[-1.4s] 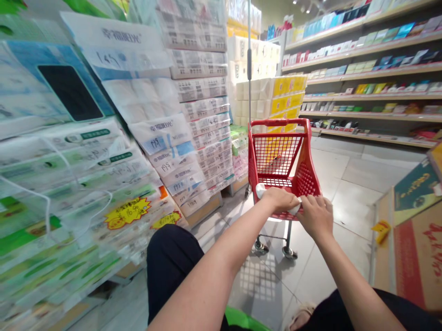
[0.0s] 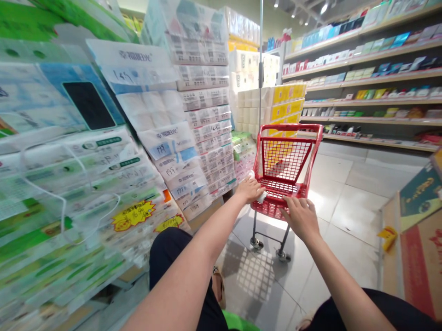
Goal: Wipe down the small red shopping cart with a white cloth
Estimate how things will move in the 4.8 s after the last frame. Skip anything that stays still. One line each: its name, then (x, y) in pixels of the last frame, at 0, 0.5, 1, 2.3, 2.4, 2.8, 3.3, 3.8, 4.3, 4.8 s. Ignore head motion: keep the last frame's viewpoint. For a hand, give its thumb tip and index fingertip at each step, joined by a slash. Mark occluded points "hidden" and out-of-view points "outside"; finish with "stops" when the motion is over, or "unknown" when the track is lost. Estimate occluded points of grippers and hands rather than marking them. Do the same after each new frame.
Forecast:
small red shopping cart: (282, 177) (289, 179) (293, 180) (282, 180) (282, 179) (283, 178) (289, 181) (288, 182) (291, 183) (289, 187)
white cloth: (258, 190) (261, 190) (261, 192) (257, 203) (257, 203) (247, 193) (268, 200) (274, 202) (284, 204) (282, 194)
left hand: (265, 190)/(261, 190) (266, 189)/(263, 192) (277, 197)/(273, 197) (274, 214)/(276, 207) (270, 214)/(273, 207) (251, 199)/(252, 195) (284, 213)/(278, 209) (281, 214)/(279, 206) (296, 219)/(292, 208) (290, 201)/(291, 195)
right hand: (284, 208)/(285, 199) (285, 215)/(286, 203) (286, 217)/(288, 204) (281, 215)/(279, 211) (282, 215)/(280, 210) (287, 213)/(290, 211) (284, 216)/(287, 210) (292, 220)/(296, 211) (303, 212)/(300, 212) (322, 212)/(315, 216)

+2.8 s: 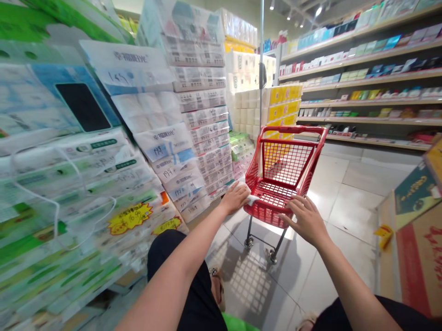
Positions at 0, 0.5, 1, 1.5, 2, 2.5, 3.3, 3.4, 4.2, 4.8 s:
small red shopping cart: (280, 178) (286, 181) (285, 183) (288, 183) (286, 188) (283, 188) (279, 189) (277, 188) (271, 187) (271, 187)
white cloth: (245, 194) (266, 201) (271, 203) (281, 204) (279, 195) (284, 194) (250, 179) (254, 182) (287, 199) (337, 214)
left hand: (249, 200)/(250, 196) (282, 214)/(276, 209) (278, 214)/(276, 207) (293, 219)/(290, 208) (287, 202)/(288, 195) (297, 202)/(293, 195) (263, 182)/(260, 180) (270, 186)/(266, 185) (263, 186)/(263, 184) (265, 186)/(262, 188)
right hand: (284, 214)/(287, 211) (282, 216)/(285, 211) (290, 221)/(293, 211) (300, 212)/(297, 212) (319, 212)/(312, 216) (305, 206)/(306, 206) (310, 202)/(318, 210) (305, 203)/(314, 211) (268, 197)/(267, 187) (329, 217)/(330, 215)

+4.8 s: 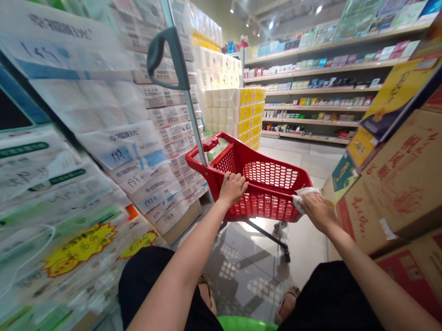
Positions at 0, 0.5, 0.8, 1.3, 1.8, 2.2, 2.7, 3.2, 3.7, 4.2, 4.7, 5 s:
small red shopping cart: (252, 183) (251, 184) (247, 186) (244, 186) (238, 183) (241, 182) (245, 182) (249, 180) stops
white cloth: (305, 199) (286, 201) (291, 212) (274, 209) (269, 211) (275, 209) (275, 209) (273, 207) (259, 210) (272, 208) (250, 211) (249, 213)
left hand: (247, 183)/(244, 185) (246, 185)/(242, 187) (240, 183)/(236, 186) (257, 195)/(257, 193) (256, 199)/(254, 204) (256, 202)/(253, 205) (271, 212)/(265, 211) (263, 205)/(255, 203) (249, 214)/(244, 209) (243, 214)/(239, 209) (243, 219)/(242, 208) (241, 220)/(237, 209)
right hand: (300, 202)/(299, 200) (270, 200)/(270, 197) (293, 215)/(294, 211) (274, 209)/(279, 210) (275, 209)/(273, 206) (281, 200)/(281, 204) (273, 202)/(274, 203) (279, 202)/(279, 202) (248, 211)/(253, 207) (268, 211)/(270, 207) (244, 212)/(247, 210) (250, 216)/(249, 208)

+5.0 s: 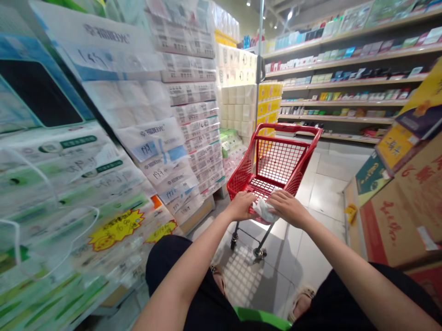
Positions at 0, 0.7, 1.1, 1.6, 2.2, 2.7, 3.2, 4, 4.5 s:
white cloth: (267, 210) (277, 192) (272, 200) (281, 183) (257, 198) (292, 172) (269, 191) (278, 182) (257, 204)
left hand: (258, 215)/(255, 204) (264, 208)/(252, 203) (259, 211)/(248, 205) (257, 211)/(245, 206) (257, 212)/(246, 202) (252, 208)/(244, 207) (249, 206)/(244, 205) (251, 209)/(250, 202) (250, 212)/(252, 189)
right hand: (268, 212)/(266, 205) (275, 189)/(273, 187) (264, 205)/(264, 201) (276, 186)/(274, 186) (248, 207)/(246, 201) (289, 181)/(284, 174) (261, 197)/(258, 190) (273, 189)/(270, 182) (255, 207)/(252, 197)

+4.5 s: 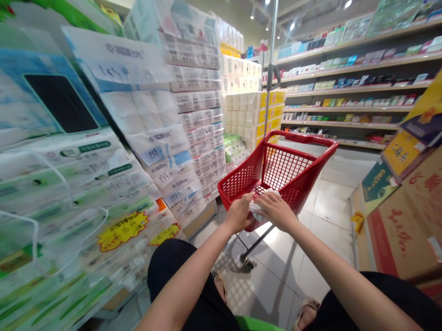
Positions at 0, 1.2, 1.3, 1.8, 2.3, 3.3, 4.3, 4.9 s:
white cloth: (260, 209) (272, 205) (273, 205) (287, 192) (275, 205) (293, 184) (277, 210) (288, 211)
left hand: (253, 216)/(255, 194) (258, 216)/(265, 195) (258, 216)/(265, 195) (265, 215)/(267, 193) (262, 215)/(268, 194) (244, 211)/(239, 203) (259, 215)/(255, 210) (265, 216)/(263, 207)
right hand: (258, 211)/(255, 202) (260, 209)/(257, 203) (261, 208)/(257, 203) (280, 197)/(277, 194) (269, 209)/(264, 202) (290, 192)/(285, 188) (259, 216)/(256, 207) (282, 216)/(279, 206)

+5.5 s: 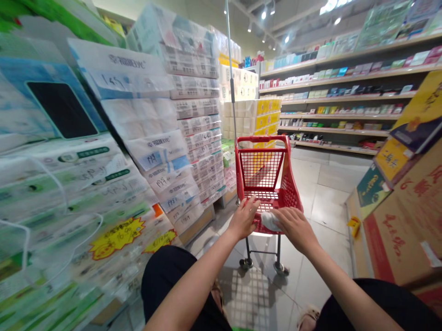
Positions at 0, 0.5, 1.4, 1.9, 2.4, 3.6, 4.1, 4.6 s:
white cloth: (272, 221) (275, 214) (276, 223) (260, 215) (272, 214) (259, 194) (258, 196) (254, 192)
left hand: (255, 223)/(263, 203) (273, 233)/(277, 208) (275, 225)/(279, 219) (265, 220)/(264, 216) (281, 221)/(280, 218) (264, 194)/(263, 191) (275, 203)/(271, 196) (254, 197)/(262, 189)
right hand: (277, 222)/(271, 211) (273, 224)/(267, 212) (297, 221)/(287, 208) (292, 217)/(290, 219) (287, 219)/(284, 221) (295, 214)/(304, 219) (291, 214)/(300, 219) (291, 214)/(299, 219)

